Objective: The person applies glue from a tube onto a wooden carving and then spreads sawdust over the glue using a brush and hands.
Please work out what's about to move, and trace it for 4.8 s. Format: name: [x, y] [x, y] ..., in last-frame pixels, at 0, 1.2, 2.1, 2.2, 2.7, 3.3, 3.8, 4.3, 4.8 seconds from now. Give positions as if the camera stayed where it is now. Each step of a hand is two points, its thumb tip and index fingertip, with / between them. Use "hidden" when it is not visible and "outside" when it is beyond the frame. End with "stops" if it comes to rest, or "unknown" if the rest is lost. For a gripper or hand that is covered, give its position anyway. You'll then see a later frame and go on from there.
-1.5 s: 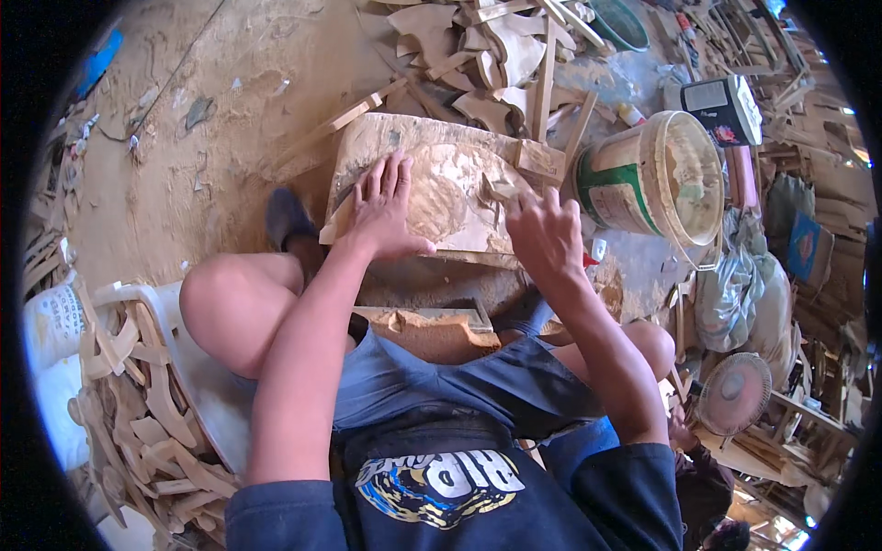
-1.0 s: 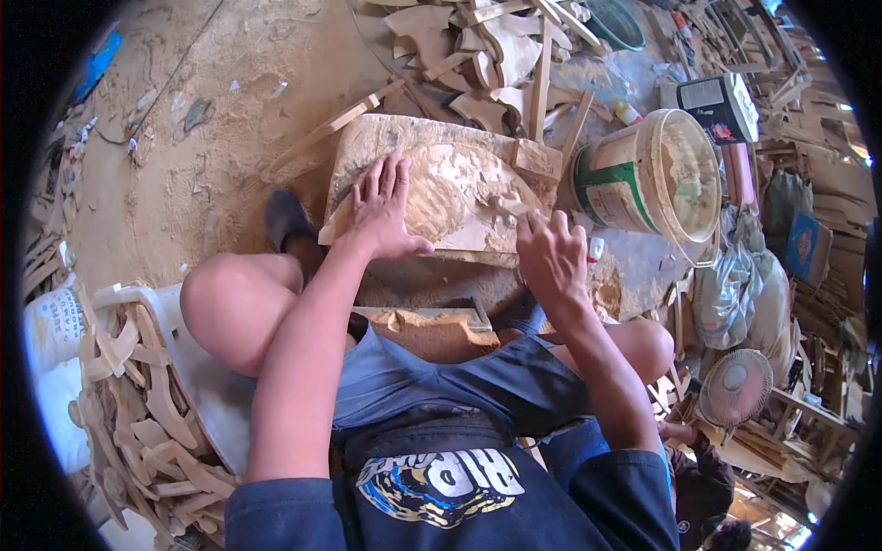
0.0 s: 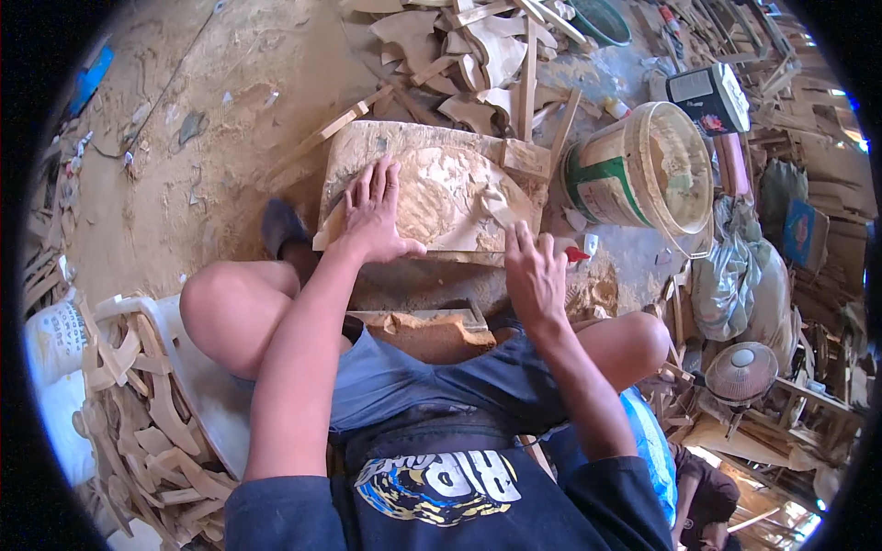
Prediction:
flat putty scraper: [510, 222] [512, 223] [516, 232] [514, 213] [520, 239] [495, 253] [508, 252] [515, 216] [507, 229]
right hand: [517, 254]/[517, 228] [518, 259]/[520, 246] [521, 257]/[521, 251] [518, 245]/[519, 239] [528, 269]/[528, 253] [500, 290]/[499, 267] [512, 287]/[517, 257] [519, 252]/[524, 239] [509, 260]/[514, 249]

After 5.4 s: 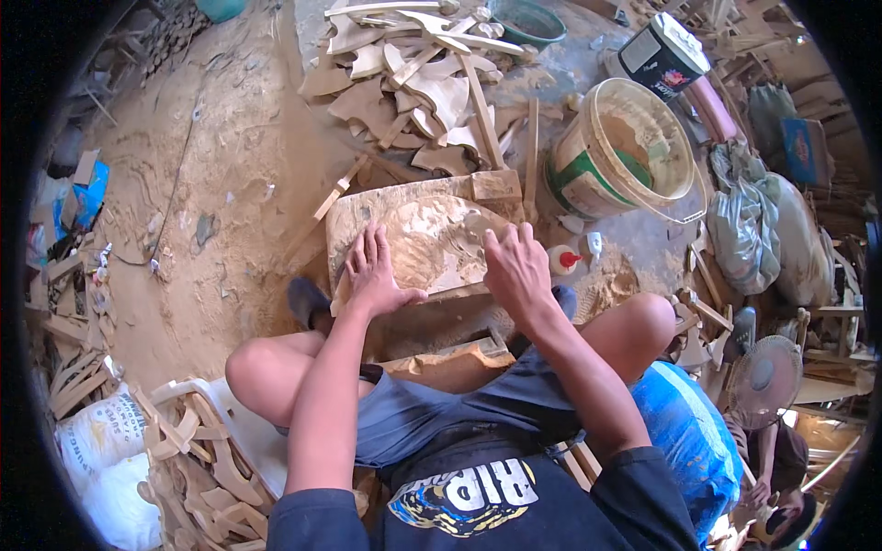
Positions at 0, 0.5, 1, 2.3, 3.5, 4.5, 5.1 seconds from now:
flat putty scraper: [485, 238] [485, 245] [482, 242] [487, 275] [474, 269] [493, 275] [493, 275]
green plastic sieve: [628, 153] [628, 153] [628, 153] [628, 153] [628, 153] [628, 153] [612, 161]
right hand: [499, 259]/[500, 249] [500, 279]/[499, 260] [492, 266]/[497, 254] [502, 291]/[502, 276] [492, 295]/[493, 277] [546, 239]/[555, 214] [632, 182]/[635, 176]

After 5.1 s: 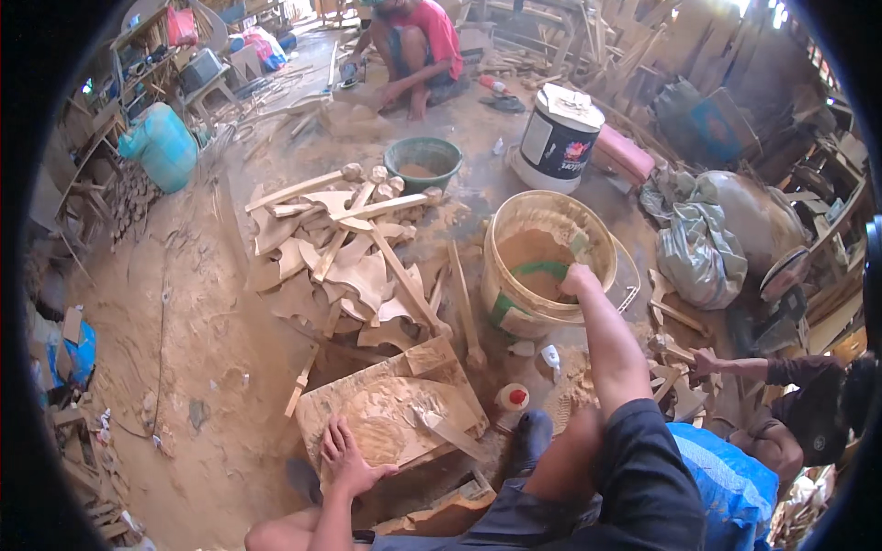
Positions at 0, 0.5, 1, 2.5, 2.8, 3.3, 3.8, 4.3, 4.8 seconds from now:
green plastic sieve: [540, 273] [562, 248] [549, 260] [475, 406] [468, 393] [472, 388] [477, 392] [481, 397] [473, 407]
right hand: [564, 286]/[566, 277] [604, 246]/[604, 230] [588, 263]/[577, 251] [470, 366]/[463, 362] [469, 362]/[461, 358] [475, 354]/[471, 351] [466, 365]/[461, 361] [462, 371]/[456, 366] [455, 376]/[450, 372]

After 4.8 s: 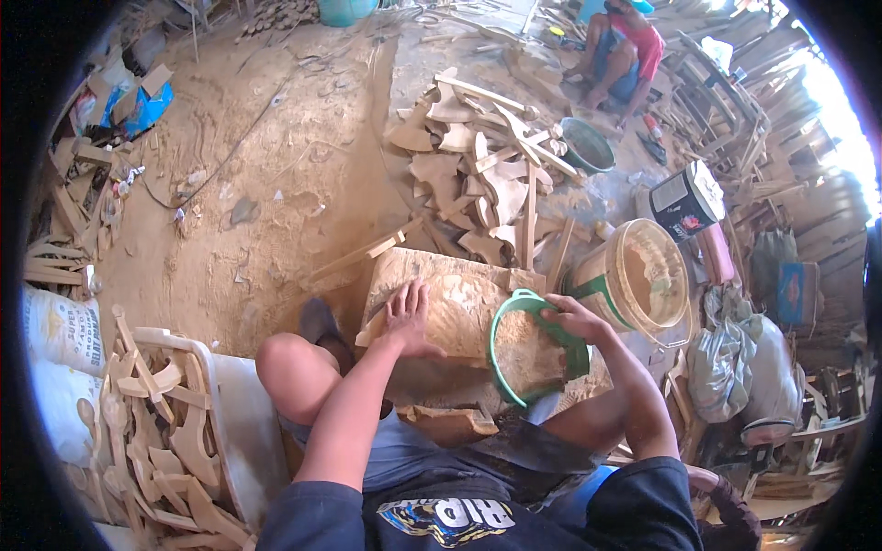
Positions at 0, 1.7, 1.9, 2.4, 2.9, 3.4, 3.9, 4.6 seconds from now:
green plastic sieve: [535, 347] [653, 285] [644, 295] hidden hidden hidden hidden hidden
left hand: [444, 357]/[423, 284] [439, 354]/[422, 282] [479, 382]/[459, 326] [524, 447]/[520, 432] [459, 392]/[439, 364] [451, 356]/[450, 289] stops
right hand: [544, 312]/[538, 309] [689, 302]/[681, 299] [685, 314]/[688, 306] [630, 371]/[634, 346] [507, 384]/[527, 374] [512, 365]/[520, 357] [515, 380]/[506, 386] [500, 378]/[509, 351]

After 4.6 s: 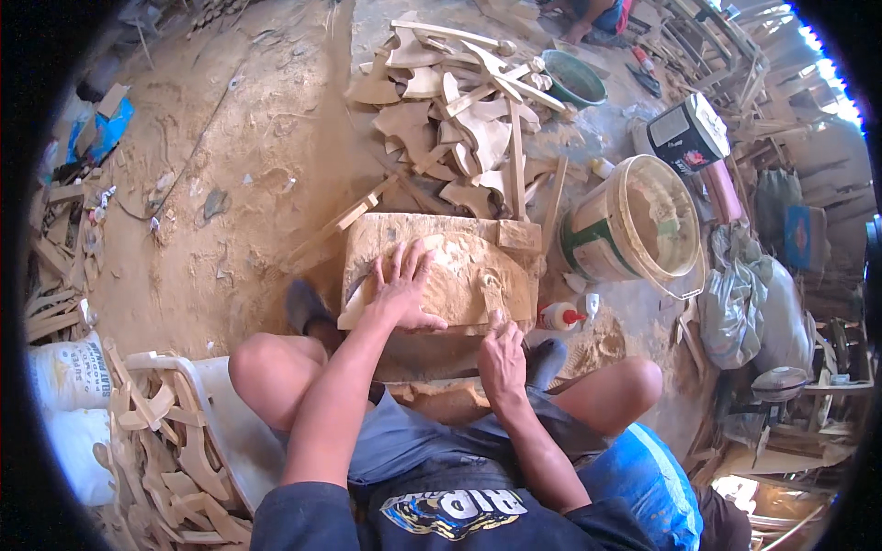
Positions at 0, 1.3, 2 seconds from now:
right hand: [495, 345]/[501, 314] [497, 326]/[504, 297] [496, 354]/[502, 321]

